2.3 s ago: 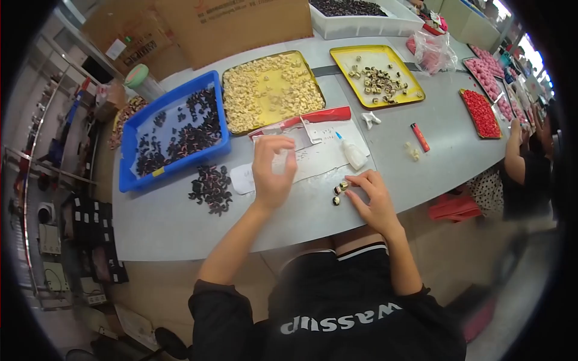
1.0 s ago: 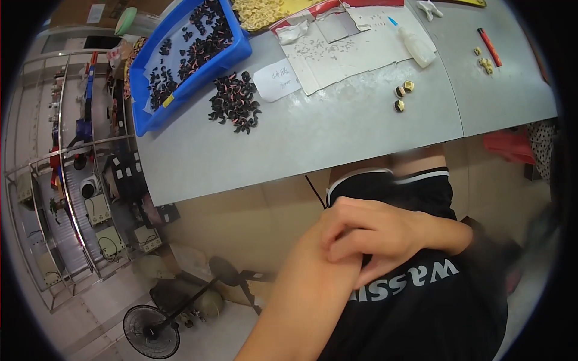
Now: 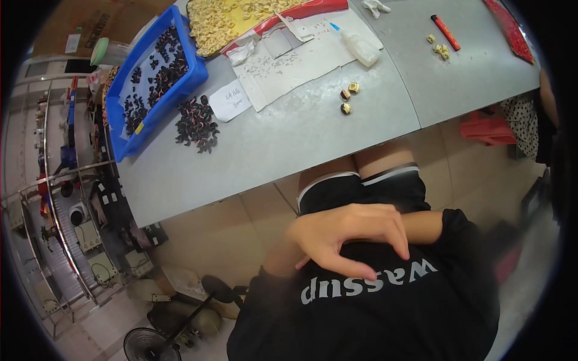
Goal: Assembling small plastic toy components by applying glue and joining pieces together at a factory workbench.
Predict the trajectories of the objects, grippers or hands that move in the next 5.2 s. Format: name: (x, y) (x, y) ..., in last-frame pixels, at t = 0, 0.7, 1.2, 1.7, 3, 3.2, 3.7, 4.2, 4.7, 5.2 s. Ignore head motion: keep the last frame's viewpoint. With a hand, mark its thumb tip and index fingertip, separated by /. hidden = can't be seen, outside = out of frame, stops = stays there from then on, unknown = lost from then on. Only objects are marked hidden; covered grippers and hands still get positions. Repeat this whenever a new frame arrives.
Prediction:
left hand: (372, 282)/(401, 259) (418, 255)/(424, 242) (419, 234)/(417, 230) (413, 226)/(415, 220) (186, 149)/(182, 149) stops
right hand: (323, 246)/(319, 241) (299, 254)/(294, 249) (295, 250)/(286, 238) (302, 245)/(301, 238) outside unknown

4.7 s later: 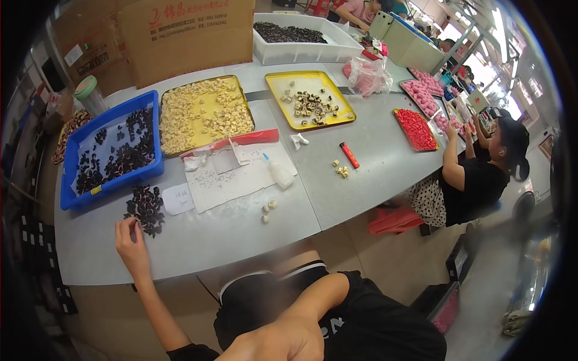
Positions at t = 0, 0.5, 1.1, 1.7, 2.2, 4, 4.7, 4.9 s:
white glue bottle with blue nozzle: (280, 174) (280, 174) (280, 174) (280, 174) (280, 174) (258, 146) stops
black curved plastic piece: hidden hidden hidden (130, 216) hidden (243, 186) stops
left hand: (136, 225)/(134, 222) (137, 225)/(134, 220) (136, 226)/(132, 219) (129, 226)/(127, 217) (164, 205)/(162, 194) (250, 195)/(230, 174) stops
right hand: outside outside outside (279, 249)/(274, 255) (281, 193)/(291, 171) (272, 126)/(254, 141) stops

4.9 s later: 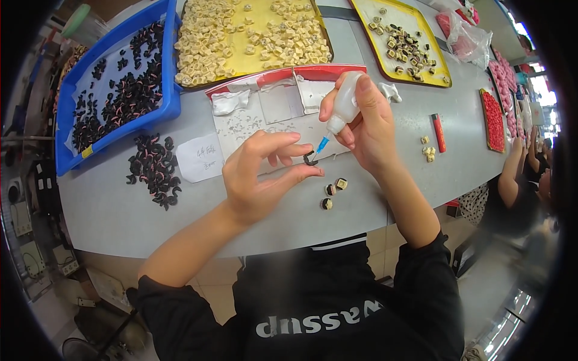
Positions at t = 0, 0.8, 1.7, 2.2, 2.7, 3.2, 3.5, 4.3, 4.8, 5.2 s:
white glue bottle with blue nozzle: (347, 102) (347, 103) (375, 97) (373, 90) (358, 95) (349, 100) (349, 99) (349, 98) (403, 76) (394, 109)
black curved plastic piece: (309, 160) (309, 160) (295, 160) (289, 155) (306, 153) (306, 155) (306, 154) (306, 153) (304, 148) (296, 133)
left hand: (311, 170)/(288, 138) (310, 170)/(289, 139) (292, 167)/(270, 140) (291, 164)/(265, 134) (312, 164)/(286, 131) (315, 164)/(289, 131) (316, 164)/(290, 130) (317, 164)/(289, 129) (312, 156)/(285, 124) (301, 140)/(273, 109)
right hand: (373, 73)/(336, 85) (373, 75)/(336, 85) (373, 73)/(342, 88) (374, 68)/(342, 83) (377, 72)/(346, 79) (372, 78)/(342, 81) (372, 78)/(343, 81) (373, 79)/(345, 82) (418, 73)/(399, 63) (380, 115)/(400, 112)

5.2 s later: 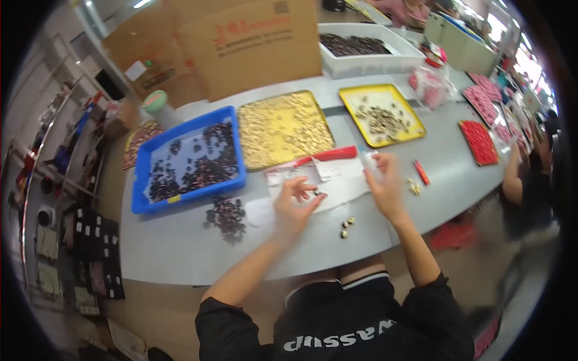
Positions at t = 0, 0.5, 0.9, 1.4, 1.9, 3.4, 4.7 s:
white glue bottle with blue nozzle: (371, 165) (365, 190) stops
black curved plastic piece: (318, 192) (317, 196) (320, 195) (307, 186) (307, 190) (319, 206) (326, 230)
cream plastic toy head piece: hidden hidden hidden (320, 172) (315, 184) (323, 206) (329, 229)
left hand: (322, 197)/(304, 179) (322, 201)/(306, 182) (325, 200)/(308, 182) (313, 191)/(293, 177) (312, 197)/(292, 181) (326, 212)/(312, 197) (336, 243)/(325, 227)
right hand: (367, 173)/(378, 167) (385, 187)/(392, 179) (405, 180)/(405, 174) (325, 174)/(323, 169) (321, 184)/(320, 180) (326, 204)/(329, 185) (333, 234)/(334, 199)

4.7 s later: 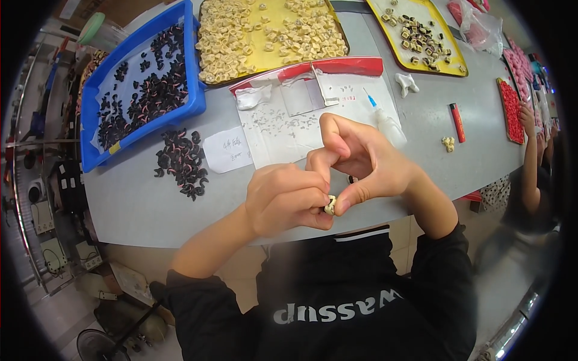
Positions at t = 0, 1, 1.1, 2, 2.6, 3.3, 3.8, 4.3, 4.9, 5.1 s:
black curved plastic piece: (325, 206) (322, 208) (322, 208) (312, 157) (311, 151) hidden hidden hidden hidden hidden
cream plastic toy head piece: (331, 205) (328, 206) (328, 206) (317, 150) (316, 147) hidden hidden (302, 137) (305, 143) (306, 145)
left hand: (337, 222)/(324, 199) (337, 221)/(324, 198) (337, 221)/(324, 197) (313, 162)/(318, 139) (313, 158)/(321, 143) (309, 152)/(307, 136) (304, 137)/(295, 122) (305, 144)/(297, 127) (308, 151)/(300, 133) (308, 152)/(302, 135)
right hand: (337, 220)/(346, 151) (337, 224)/(343, 155) (337, 223)/(343, 155) (327, 148)/(318, 127) (326, 153)/(321, 127) (311, 139)/(304, 138) (308, 130)/(291, 140) (312, 137)/(296, 145) (314, 146)/(302, 151) (314, 146)/(302, 153)

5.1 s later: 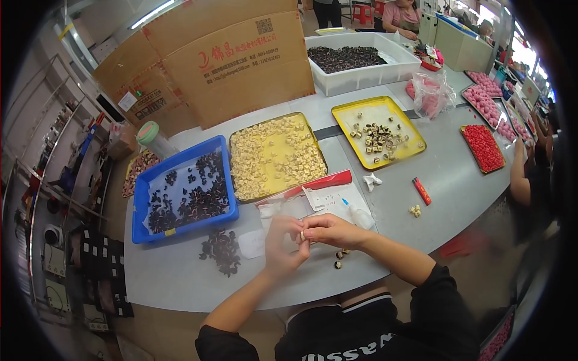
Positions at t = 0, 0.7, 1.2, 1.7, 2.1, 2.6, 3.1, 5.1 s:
right hand: (306, 235)/(301, 241) (307, 245)/(301, 252) (307, 243)/(304, 254) (307, 238)/(301, 249) (307, 239)/(301, 248) (312, 237)/(306, 245) (314, 234)/(308, 246) (311, 227)/(301, 239)

